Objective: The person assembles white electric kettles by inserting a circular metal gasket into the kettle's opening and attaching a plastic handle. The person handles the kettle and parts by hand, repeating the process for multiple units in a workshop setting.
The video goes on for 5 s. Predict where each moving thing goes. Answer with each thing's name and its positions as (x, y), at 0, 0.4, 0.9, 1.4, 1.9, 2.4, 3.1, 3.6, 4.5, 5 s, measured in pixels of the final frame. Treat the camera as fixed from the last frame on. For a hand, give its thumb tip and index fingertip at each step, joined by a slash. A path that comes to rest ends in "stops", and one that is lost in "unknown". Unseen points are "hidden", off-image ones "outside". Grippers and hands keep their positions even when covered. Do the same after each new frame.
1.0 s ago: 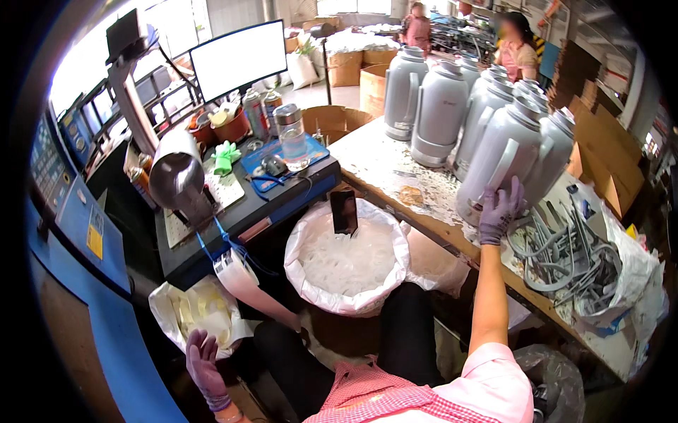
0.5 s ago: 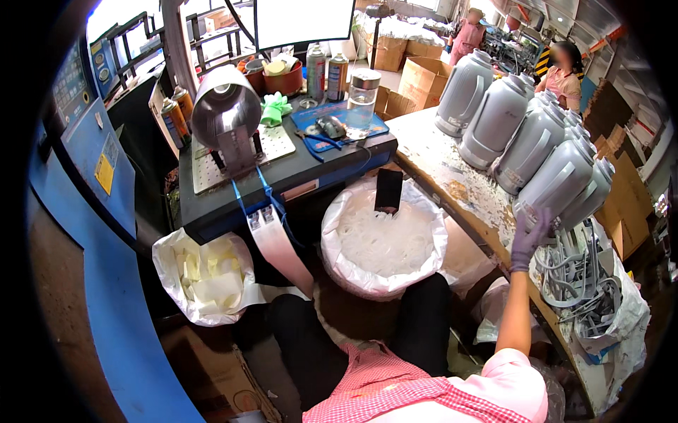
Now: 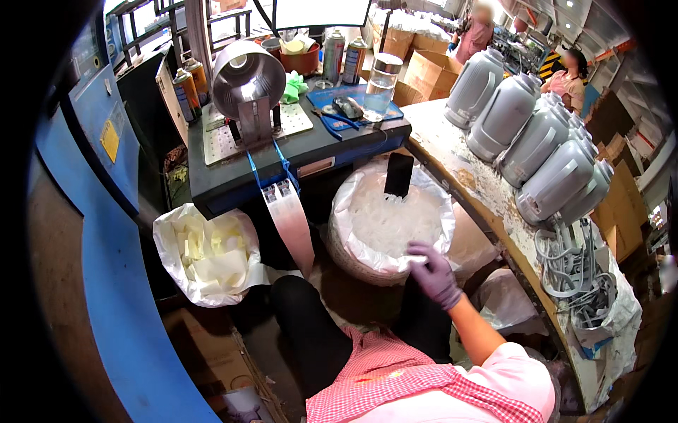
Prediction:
white kettle body: hidden (262, 335) (400, 319) (432, 325) (420, 315) (354, 295) (381, 301) (393, 286) (391, 269) (391, 256)
gray plastic handle: hidden hidden hidden (422, 282) (453, 254) hidden hidden hidden hidden hidden
circular gasket ring: hidden hidden hidden hidden hidden hidden hidden (433, 255) (410, 284) hidden
left hand: (242, 386)/(230, 387) (260, 371)/(223, 357) (375, 309)/(380, 255) (434, 318)/(438, 276) (429, 309)/(423, 264) (351, 325)/(305, 262) (386, 320)/(365, 267) (400, 301)/(382, 252) (424, 293)/(422, 251) (388, 312)/(325, 256)
right hand: (411, 265)/(410, 253) (313, 327)/(309, 327) (433, 276)/(427, 242) (431, 312)/(435, 301) (477, 232)/(471, 232) (430, 144)/(432, 136) (423, 213)/(416, 202) (440, 288)/(434, 271) (421, 300)/(412, 294) (474, 212)/(451, 209)

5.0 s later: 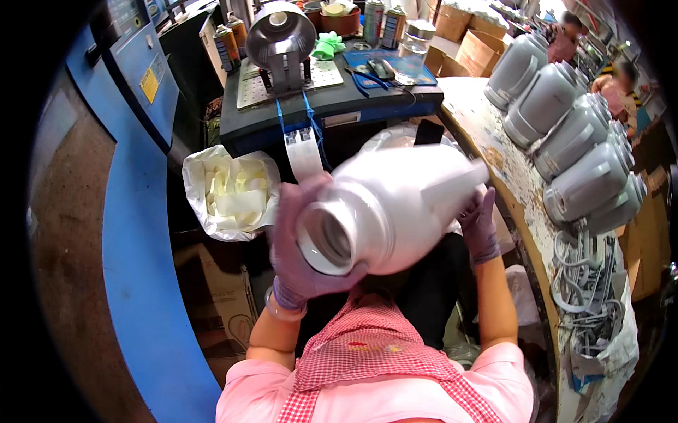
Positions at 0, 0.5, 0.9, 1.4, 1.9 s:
white kettle body: (390, 209) (369, 232) (367, 226) (372, 228) (372, 228)
left hand: (364, 258)/(306, 184) (351, 291)/(321, 252) (344, 290)/(316, 250) (352, 289)/(323, 249) (351, 289)/(322, 248)
right hand: (492, 189)/(469, 181) (329, 163)/(321, 142) (316, 169)/(318, 167) (320, 138)/(318, 133) (296, 147)/(293, 137)

